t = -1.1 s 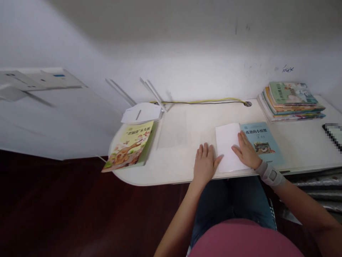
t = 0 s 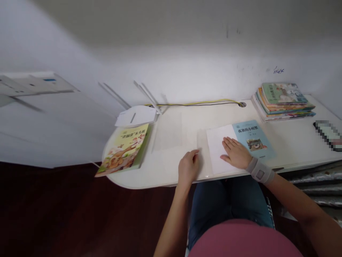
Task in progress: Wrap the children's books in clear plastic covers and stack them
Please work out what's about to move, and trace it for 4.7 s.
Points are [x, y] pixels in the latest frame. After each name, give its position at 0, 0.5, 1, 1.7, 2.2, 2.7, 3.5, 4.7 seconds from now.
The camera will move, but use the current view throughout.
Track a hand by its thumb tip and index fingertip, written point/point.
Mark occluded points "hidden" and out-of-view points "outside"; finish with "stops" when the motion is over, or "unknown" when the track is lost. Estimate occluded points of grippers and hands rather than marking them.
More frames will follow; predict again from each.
blue children's book: [240, 145] [234, 147] [238, 139] [237, 135] [236, 135] [231, 138] stops
clear plastic book cover: [206, 151] [209, 155] [236, 137] [238, 133] [236, 133] [231, 136] stops
left hand: [196, 156]/[199, 151] [198, 161]/[201, 157] [215, 146]/[211, 138] [220, 139]/[215, 135] [217, 120]/[216, 122] [211, 124]/[208, 120] [233, 140]/[232, 128] [208, 128]/[206, 126]
right hand: [220, 159]/[223, 144] [228, 172]/[223, 157] [255, 140]/[248, 137] [253, 132]/[255, 129] [251, 120]/[251, 121] [244, 122]/[242, 119] [221, 139]/[217, 130] [240, 127]/[239, 128]

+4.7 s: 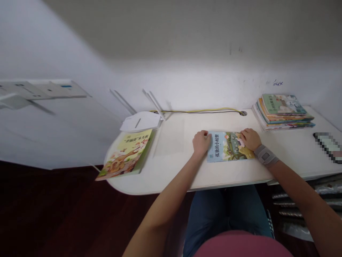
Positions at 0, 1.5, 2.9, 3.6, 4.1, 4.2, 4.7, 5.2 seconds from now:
blue children's book: [231, 146] [230, 147] [231, 147] [234, 142] [272, 103] [282, 101] [282, 100] [284, 102]
clear plastic book cover: [231, 145] [230, 146] [231, 147] [232, 142] [270, 103] [280, 102] [281, 101] hidden
left hand: [210, 135]/[208, 133] [212, 134]/[212, 134] [221, 132]/[216, 136] [215, 143]/[211, 142] [251, 108]/[248, 108] [262, 103]/[260, 103] [266, 101]/[264, 100] [211, 137]/[210, 135]
right hand: [241, 135]/[240, 135] [245, 132]/[245, 132] [240, 142]/[240, 135] [245, 136]/[243, 130] stops

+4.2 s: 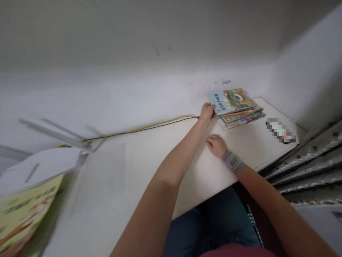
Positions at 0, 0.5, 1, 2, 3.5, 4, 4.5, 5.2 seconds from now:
yellow children's book: [27, 218] [27, 218] [27, 218] [27, 218] hidden outside outside [169, 169]
clear plastic book cover: [99, 178] [99, 178] [99, 178] [130, 171] [104, 226] stops
left hand: [215, 105]/[213, 106] [220, 102]/[219, 101] [162, 160]/[162, 156] [128, 193]/[137, 195] unknown
right hand: [208, 143]/[205, 144] [206, 142]/[205, 143] [209, 143]/[207, 145] [164, 183]/[173, 157] [212, 174]/[210, 163] stops

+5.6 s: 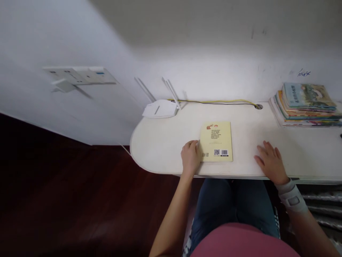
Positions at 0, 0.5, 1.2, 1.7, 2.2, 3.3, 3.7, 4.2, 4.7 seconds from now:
yellow children's book: [216, 141] [215, 141] [230, 139] [226, 140] [228, 141] [230, 146] stops
clear plastic book cover: [211, 144] [211, 144] [211, 144] [262, 148] [266, 148] [266, 147] [265, 145] [259, 142] [259, 142]
left hand: [196, 146]/[198, 141] [200, 145]/[202, 142] [243, 154]/[255, 141] [240, 153]/[249, 145] [245, 155]/[251, 147] [252, 158]/[256, 150] [229, 151]/[224, 139] [206, 148]/[200, 138] [207, 148]/[203, 139]
right hand: [256, 156]/[257, 147] [219, 162]/[221, 151] [261, 155]/[257, 147] [262, 156]/[259, 148] [263, 155]/[259, 147] [260, 156]/[259, 147] [261, 156]/[260, 149] [238, 163]/[239, 151] [237, 162]/[240, 150]

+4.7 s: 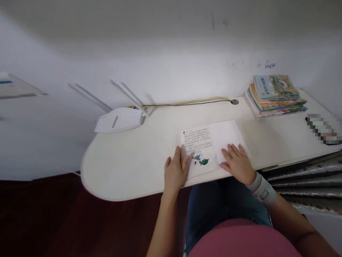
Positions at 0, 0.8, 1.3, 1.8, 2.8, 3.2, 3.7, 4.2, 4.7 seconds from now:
yellow children's book: [212, 148] [213, 145] [215, 146] [217, 145] [219, 144] [218, 144] [219, 144] [221, 144] [223, 144]
clear plastic book cover: [235, 143] [235, 141] [233, 142] [221, 145] [221, 144] [216, 145] [216, 145] [215, 145] [211, 147]
left hand: [186, 157]/[180, 147] [185, 157]/[185, 152] [182, 158]/[185, 152] [183, 158]/[185, 150] [204, 154]/[201, 142] [208, 153]/[196, 144] [195, 155]/[192, 150] [197, 155]/[193, 149] [192, 154]/[184, 146]
right hand: [220, 165]/[222, 151] [218, 168]/[217, 155] [220, 167]/[219, 155] [221, 166]/[221, 154] [223, 165]/[222, 153] [224, 166]/[222, 154] [225, 165]/[223, 153] [228, 164]/[226, 152] [229, 163]/[227, 152]

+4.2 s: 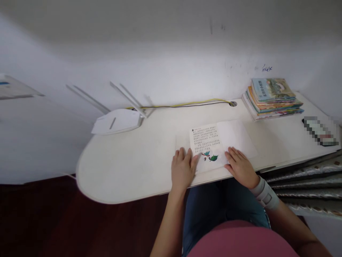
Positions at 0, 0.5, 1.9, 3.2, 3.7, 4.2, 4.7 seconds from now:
yellow children's book: [220, 146] [221, 146] [235, 144] [230, 145] [232, 144] [230, 145] [229, 143]
clear plastic book cover: [214, 146] [210, 148] [202, 151] [200, 150] [192, 154] stops
left hand: [196, 157]/[191, 150] [191, 156]/[182, 148] [183, 153]/[182, 145] [222, 160]/[216, 145] [200, 151]/[196, 140] [203, 155]/[196, 140] [208, 158]/[198, 141]
right hand: [226, 165]/[225, 153] [227, 165]/[226, 153] [249, 145]/[249, 135] [227, 141]/[218, 127] [207, 147]/[201, 140] [201, 149]/[194, 140] [211, 132]/[211, 119]

